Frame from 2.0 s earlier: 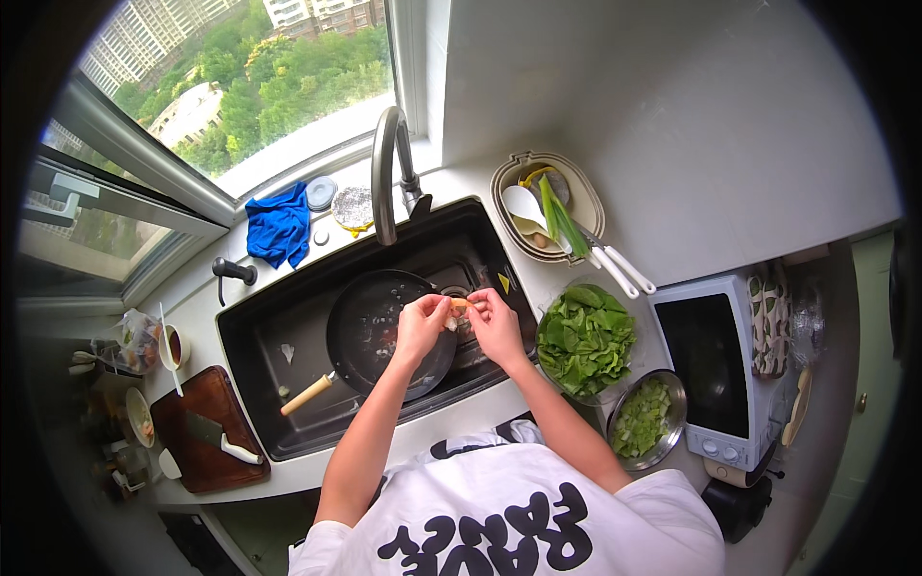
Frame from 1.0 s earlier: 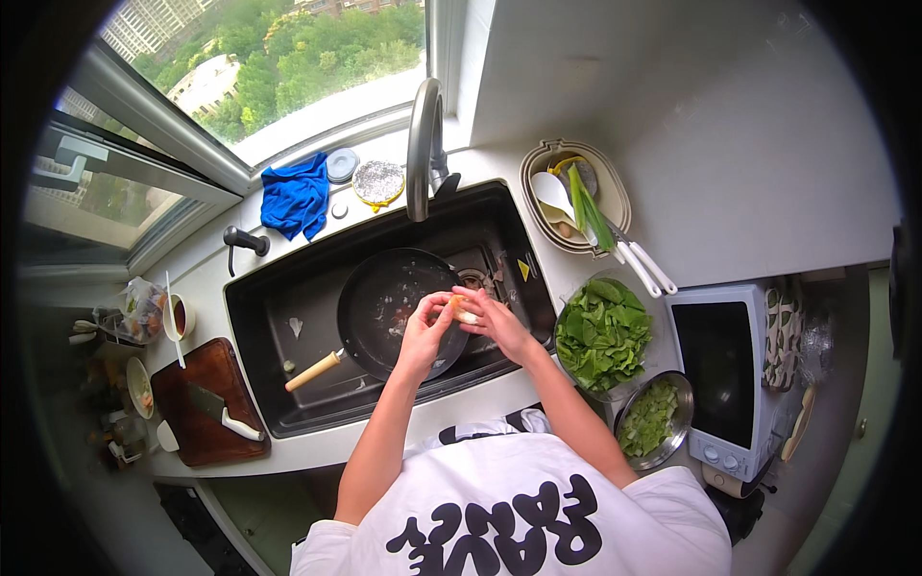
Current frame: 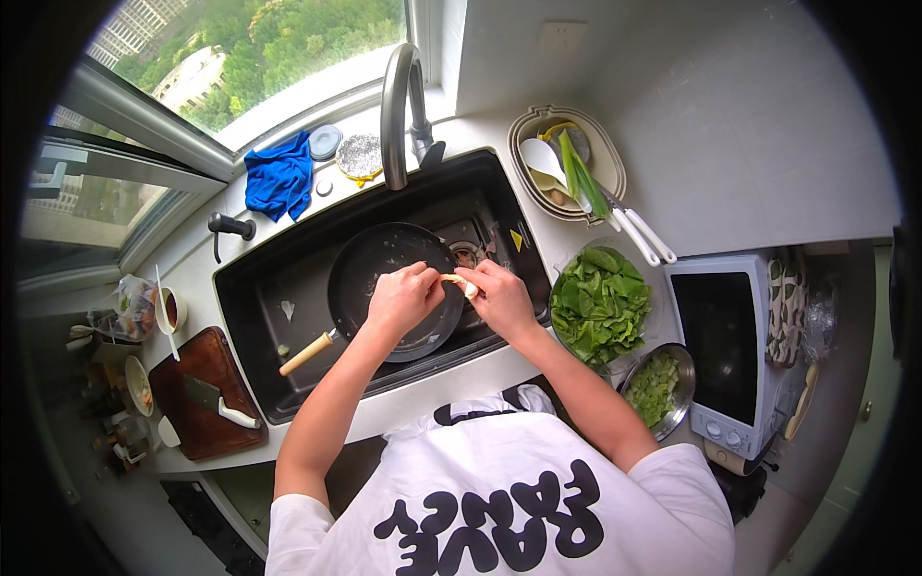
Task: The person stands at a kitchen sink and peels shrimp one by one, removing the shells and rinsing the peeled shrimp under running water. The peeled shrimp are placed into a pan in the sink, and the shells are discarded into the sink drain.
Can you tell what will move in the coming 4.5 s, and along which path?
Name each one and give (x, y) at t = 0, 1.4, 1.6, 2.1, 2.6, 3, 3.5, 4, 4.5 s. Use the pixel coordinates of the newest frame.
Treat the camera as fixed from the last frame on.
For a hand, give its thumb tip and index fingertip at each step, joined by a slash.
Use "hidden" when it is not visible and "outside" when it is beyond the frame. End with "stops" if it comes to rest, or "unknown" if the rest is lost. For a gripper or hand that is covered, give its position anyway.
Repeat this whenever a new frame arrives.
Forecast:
shrimp: (461, 282) (488, 292) (487, 292) (495, 283) (510, 273) (505, 273) (507, 272) (509, 276) (504, 279)
left hand: (437, 285)/(430, 286) (470, 293)/(470, 287) (468, 292)/(472, 284) (463, 275)/(456, 277) (490, 279)/(500, 262) (485, 283)/(485, 275) (469, 269)/(471, 257) (480, 295)/(486, 284) (480, 296)/(476, 285)
right hand: (464, 288)/(459, 272) (492, 295)/(484, 278) (491, 296)/(483, 280) (500, 290)/(497, 273) (498, 276)/(506, 286) (494, 284)/(494, 288) (507, 275)/(498, 292) (499, 285)/(496, 295) (495, 289)/(498, 294)

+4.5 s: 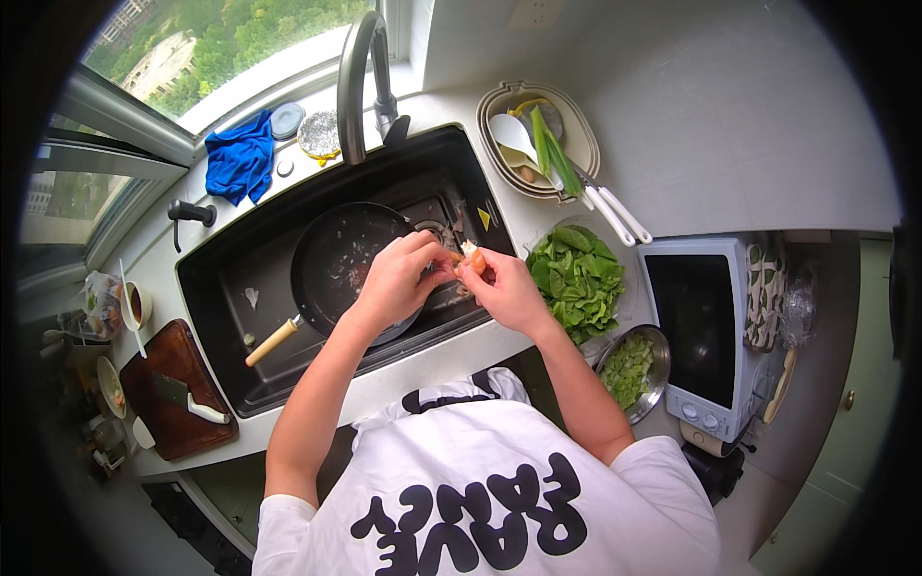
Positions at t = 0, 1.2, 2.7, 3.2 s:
shrimp: (471, 259) (474, 265) (459, 257) (440, 282)
left hand: (446, 276)/(442, 265) (433, 267)/(434, 259) (443, 279)/(443, 268) (430, 300)/(423, 291)
right hand: (462, 270)/(466, 275) (467, 269)/(461, 283) (460, 263)/(461, 256) (455, 271)/(448, 255)

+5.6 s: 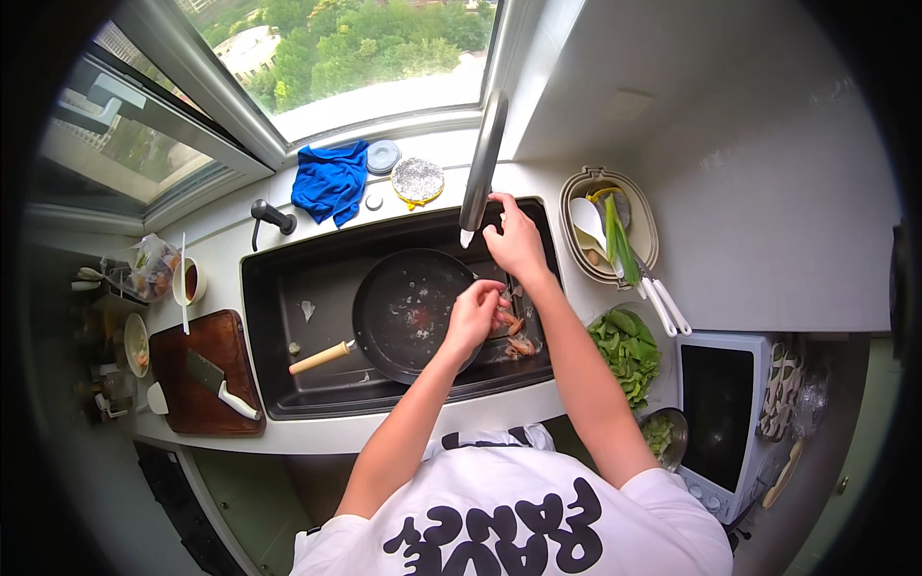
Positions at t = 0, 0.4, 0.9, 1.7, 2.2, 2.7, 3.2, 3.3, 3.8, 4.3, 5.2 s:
shrimp: (501, 301) (482, 303) (460, 305) hidden hidden hidden hidden hidden hidden hidden hidden
black frying pan with wooden handle: (415, 315) (415, 315) (415, 315) (415, 315) (415, 315) (415, 315) (415, 315) (415, 315) (425, 318) stops
left hand: (499, 296)/(507, 296) (432, 250)/(446, 243) (451, 291)/(460, 293) (386, 344)/(394, 319) (338, 333)/(346, 307) (144, 346)/(139, 344) (249, 361)/(251, 342) (320, 365)/(316, 345) (340, 389)/(322, 392) (343, 381)/(321, 381) (343, 380)/(342, 372)
right hand: (489, 223)/(491, 199) (452, 240)/(435, 252) (482, 280)/(488, 277) (478, 319)/(492, 302) (503, 289)/(517, 257) (456, 347)/(458, 340) (503, 214)/(515, 191) (500, 194)/(509, 178) (467, 239)/(464, 232) (448, 315)/(459, 310) (420, 200)/(428, 200)

